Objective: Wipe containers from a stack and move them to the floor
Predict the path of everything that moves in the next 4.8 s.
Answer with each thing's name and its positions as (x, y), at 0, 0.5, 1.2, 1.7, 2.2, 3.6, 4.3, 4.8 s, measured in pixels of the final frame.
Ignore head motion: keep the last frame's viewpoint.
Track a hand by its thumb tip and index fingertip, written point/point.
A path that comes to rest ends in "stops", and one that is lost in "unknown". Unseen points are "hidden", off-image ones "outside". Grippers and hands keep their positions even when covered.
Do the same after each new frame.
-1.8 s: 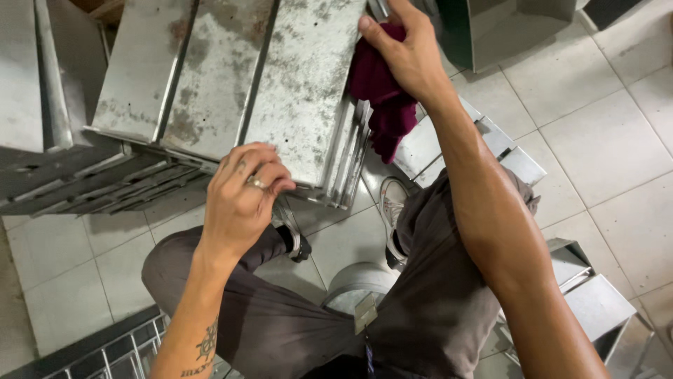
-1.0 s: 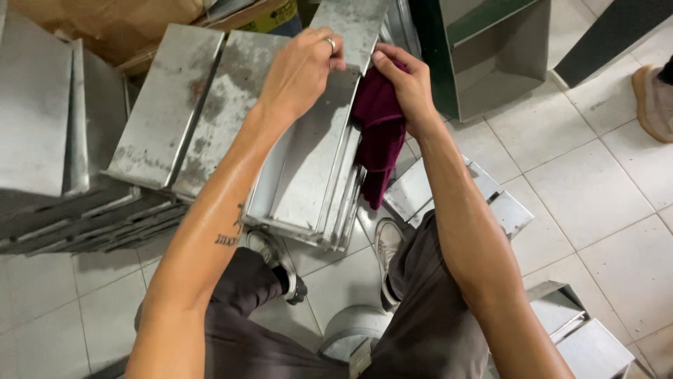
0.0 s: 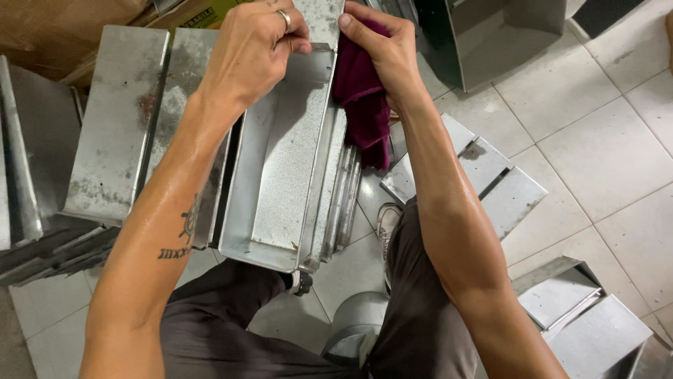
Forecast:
maroon cloth: (363, 97) (363, 95) (362, 97) (363, 96) (366, 94) (374, 124) (372, 123) (412, 151)
metal triple loaf pan with sliding lids: (181, 114) (180, 114) (177, 116) (177, 117) (175, 116) (191, 145) (194, 141) (184, 143)
left hand: (308, 45)/(300, 52) (309, 47)/(305, 54) (307, 47)/(303, 55) (307, 51)/(302, 59) (302, 55)/(306, 65) (273, 303)/(316, 178) (274, 291)/(289, 207) (269, 261)/(271, 260)
right hand: (341, 25)/(339, 12) (341, 24)/(336, 21) (342, 27)/(361, 43) (343, 25)/(362, 41) (347, 35)/(363, 34) (357, 51)/(368, 14) (343, 75)/(368, 36) (394, 122)/(401, 90)

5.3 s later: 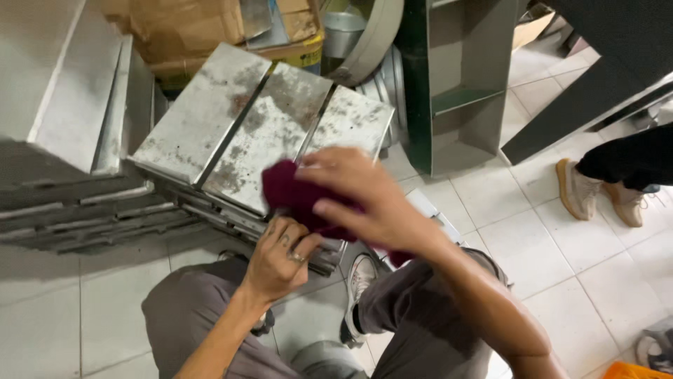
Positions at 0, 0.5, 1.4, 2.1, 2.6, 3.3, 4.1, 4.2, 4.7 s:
maroon cloth: (300, 198) (336, 133) (327, 95) (266, 191) (271, 176) (264, 93) (269, 80) (208, 100) (232, 91)
metal triple loaf pan with sliding lids: (268, 139) (262, 137) (257, 145) (255, 139) (262, 139) (255, 149) (251, 147) (257, 157) (260, 153)
left hand: (307, 243)/(318, 246) (301, 246)/(317, 248) (246, 216)/(245, 212) (257, 208)/(248, 216) (256, 213)/(246, 224) (258, 221)/(251, 221) (236, 208)/(204, 171) (233, 210)/(207, 177) (235, 209)/(212, 191)
right hand: (326, 203)/(308, 171) (329, 116)/(323, 98) (330, 102)/(318, 69) (279, 205)/(256, 181) (294, 182)/(266, 161) (266, 96)/(251, 94) (244, 62)/(225, 25) (225, 129)/(194, 99) (250, 116)/(235, 93)

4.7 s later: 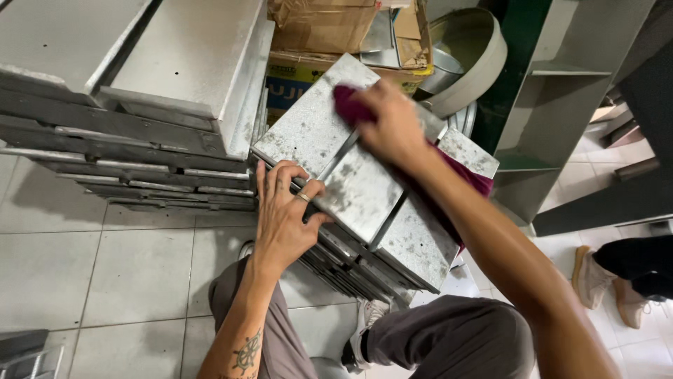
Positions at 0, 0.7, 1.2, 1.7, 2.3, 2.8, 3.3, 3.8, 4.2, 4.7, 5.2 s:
maroon cloth: (355, 108) (351, 113) (342, 100) (323, 125) (380, 137) (365, 186) (452, 245) (459, 266) (464, 277) (460, 286) (470, 284)
metal triple loaf pan with sliding lids: (373, 177) (372, 177) (366, 178) (369, 181) (372, 184) (375, 169) (384, 170) (393, 169) (385, 165) (434, 178) (467, 190)
left hand: (331, 222)/(321, 201) (321, 218)/(319, 201) (325, 219)/(319, 198) (328, 220)/(320, 201) (326, 218)/(318, 202) (326, 218)/(316, 204) (326, 216)/(318, 205) (358, 253)/(375, 221) (349, 250)/(376, 245) (422, 249)/(450, 237) (541, 202)/(561, 154)
right hand: (362, 136)/(358, 111) (363, 132)/(344, 106) (337, 92)/(320, 75) (311, 110)/(296, 90) (329, 165)/(309, 141) (380, 208)/(356, 189) (462, 265)/(442, 246) (484, 259)/(475, 243) (483, 273)/(473, 250) (474, 272)/(464, 252) (488, 269)/(482, 254)

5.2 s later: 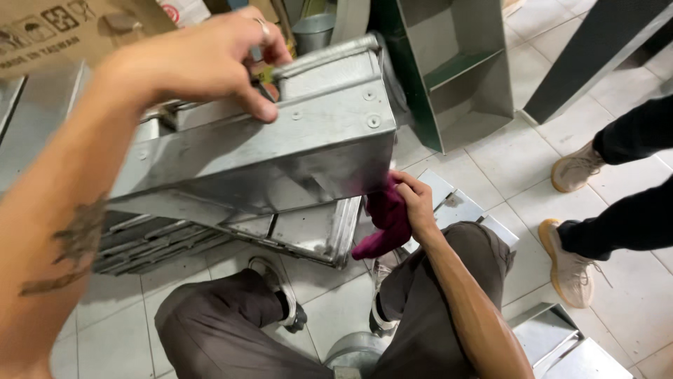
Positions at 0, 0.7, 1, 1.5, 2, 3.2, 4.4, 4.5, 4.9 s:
maroon cloth: (386, 216) (450, 171) (313, 124) (355, 154) (389, 133) (351, 187) (338, 147) (324, 126) (320, 129)
metal triple loaf pan with sliding lids: (252, 147) (262, 153) (245, 148) (234, 147) (238, 142) (238, 137) (269, 138) (266, 139) (264, 139)
left hand: (276, 130)/(286, 79) (301, 106)/(307, 79) (296, 103)/(303, 79) (301, 98)/(301, 72) (346, 154)/(305, 62) (340, 97)/(274, 88) (312, 95)/(288, 40) (299, 93)/(289, 44) (289, 86)/(279, 56)
right hand: (396, 195)/(385, 184) (478, 178)/(481, 146) (312, 154)/(302, 139) (359, 174)/(362, 157) (386, 161)/(382, 150) (372, 180)/(386, 148) (348, 128)/(369, 99) (315, 125)/(338, 95) (326, 136)/(325, 115)

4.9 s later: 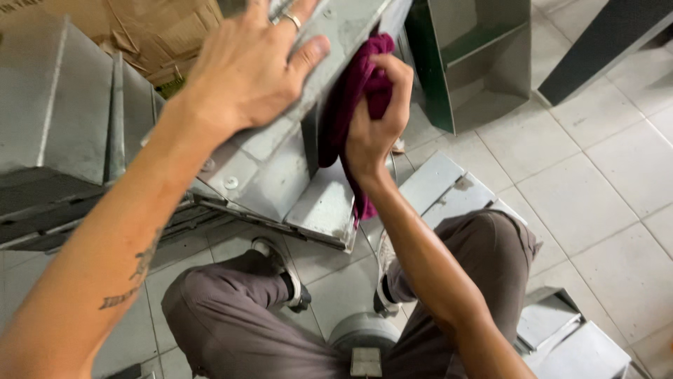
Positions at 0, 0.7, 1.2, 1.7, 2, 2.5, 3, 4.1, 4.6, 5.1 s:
maroon cloth: (354, 100) (347, 78) (406, 84) (374, 80) (385, 58) (310, 62) (317, 71) (298, 98) (204, 175) (290, 165)
metal triple loaf pan with sliding lids: (289, 111) (281, 121) (295, 104) (293, 99) (231, 90) (275, 82) (277, 94) (281, 98) (264, 87) (244, 80)
left hand: (325, 47)/(310, 12) (309, 52)/(315, 20) (313, 41)/(299, 55) (314, 35)/outside (219, 169)/(184, 103) (290, 193)/(215, 150) (295, 195)/(203, 174) (293, 206)/(206, 180) (282, 200)/(190, 182) (271, 184)/(175, 165)
right hand: (359, 109)/(363, 83) (371, 33)/(374, 20) outside/(423, 4) (386, 67)/(373, 28) (388, 20)/outside (342, 72)/(301, 52) (345, 53)/(294, 34) (331, 60)/(270, 65) (232, 187)/(231, 188) (283, 209)/(289, 156)

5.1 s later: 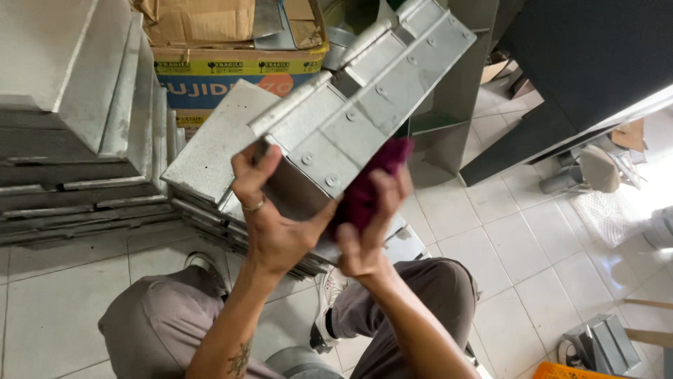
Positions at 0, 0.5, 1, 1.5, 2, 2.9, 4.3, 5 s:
maroon cloth: (370, 187) (371, 184) (337, 205) (329, 208) (362, 198) (376, 229) (371, 211) (411, 157)
metal triple loaf pan with sliding lids: (368, 105) (373, 105) (364, 106) (347, 108) (353, 119) (395, 123) (392, 85) (397, 89)
left hand: (342, 200)/(275, 160) (338, 211)/(297, 155) (335, 205)/(293, 150) (325, 199)/(279, 134) (375, 199)/(314, 156) (384, 144)/(383, 149) (404, 129)/(398, 133) (397, 130)/(397, 127)
right hand: (347, 226)/(374, 179) (359, 201)/(375, 194) (333, 223)/(337, 222) (327, 219)/(332, 214) (367, 178)/(373, 163) (389, 227)/(395, 211) (361, 206)/(366, 204) (393, 169)/(391, 164)

